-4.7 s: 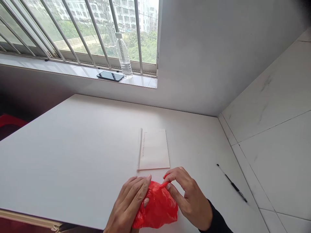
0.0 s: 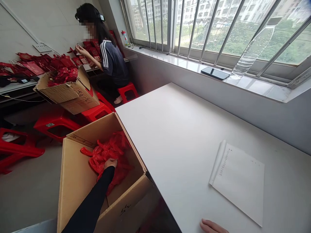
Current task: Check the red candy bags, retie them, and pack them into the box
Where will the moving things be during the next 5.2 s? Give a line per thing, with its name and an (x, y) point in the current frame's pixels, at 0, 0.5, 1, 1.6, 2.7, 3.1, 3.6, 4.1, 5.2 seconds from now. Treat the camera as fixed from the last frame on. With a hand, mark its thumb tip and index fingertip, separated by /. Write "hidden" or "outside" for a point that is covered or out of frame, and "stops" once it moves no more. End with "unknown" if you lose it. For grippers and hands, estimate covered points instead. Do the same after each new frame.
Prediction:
red plastic candy bag: (107, 154) (106, 155) (113, 156) (130, 178) (129, 156) (208, 184) (226, 191) (238, 196) (261, 208)
left hand: (120, 156)/(117, 156) (115, 154)/(113, 154) (98, 146)/(100, 144) (111, 142)/(119, 143) (102, 147)/(114, 142) (198, 181)/(201, 165) (200, 170)/(200, 169) (218, 180)/(220, 168) (223, 196)/(218, 181)

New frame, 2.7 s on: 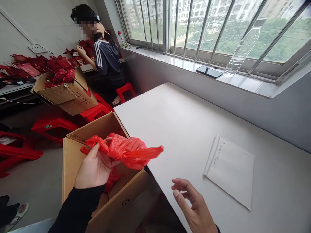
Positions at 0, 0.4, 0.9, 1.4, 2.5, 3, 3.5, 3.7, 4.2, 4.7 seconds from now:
red plastic candy bag: (127, 151) (200, 172) (217, 178) (226, 181) (240, 186) (229, 186) (218, 198) (226, 195) (213, 184) (211, 192)
left hand: (102, 143)/(113, 139) (190, 168)/(194, 156) (193, 161)/(193, 161) (209, 169)/(211, 158) (210, 178)/(207, 166) (204, 164)/(197, 152) unknown
right hand: (176, 189)/(174, 183) (211, 176)/(207, 181) (248, 188)/(240, 183) (258, 186)/(247, 187) (272, 232)/(276, 223) (252, 223)/(244, 224) (245, 216)/(233, 195) (234, 205)/(228, 185) (213, 191)/(211, 183) (222, 209)/(214, 198)

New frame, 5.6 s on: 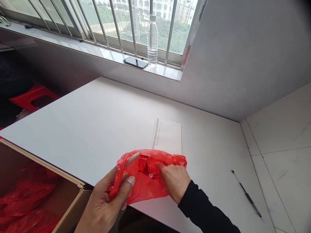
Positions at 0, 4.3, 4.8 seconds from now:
red plastic candy bag: (148, 175) (184, 183) (173, 194)
right hand: (170, 176)/(162, 172) (192, 199)/(189, 198) (178, 177)/(168, 176)

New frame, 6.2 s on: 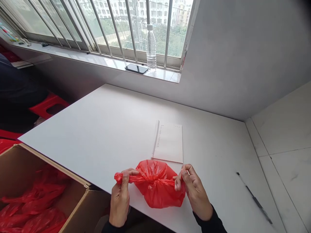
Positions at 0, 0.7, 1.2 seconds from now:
left hand: (129, 173)/(137, 171) (149, 176)/(147, 160) (150, 178)/(150, 161)
right hand: (185, 169)/(181, 176) (159, 182)/(159, 164) (157, 185)/(158, 165)

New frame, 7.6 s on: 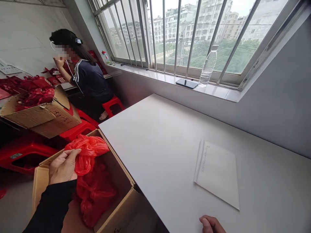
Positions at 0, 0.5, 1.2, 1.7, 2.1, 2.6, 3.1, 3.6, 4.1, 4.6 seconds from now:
red plastic candy bag: (84, 157) (179, 175) (176, 173) (177, 153) stops
red plastic candy bag: (97, 146) (198, 185) (218, 214) (230, 220) (239, 225) (236, 221) (236, 219) (240, 224) (232, 213) (235, 220)
left hand: (77, 144)/(78, 144) (174, 190)/(170, 189) (170, 169)/(165, 167) (210, 231)/(211, 206) (223, 229)/(233, 218) (213, 210)/(216, 209) (218, 209)/(223, 195) (218, 204)/(222, 203) (206, 191)/(197, 171) unknown

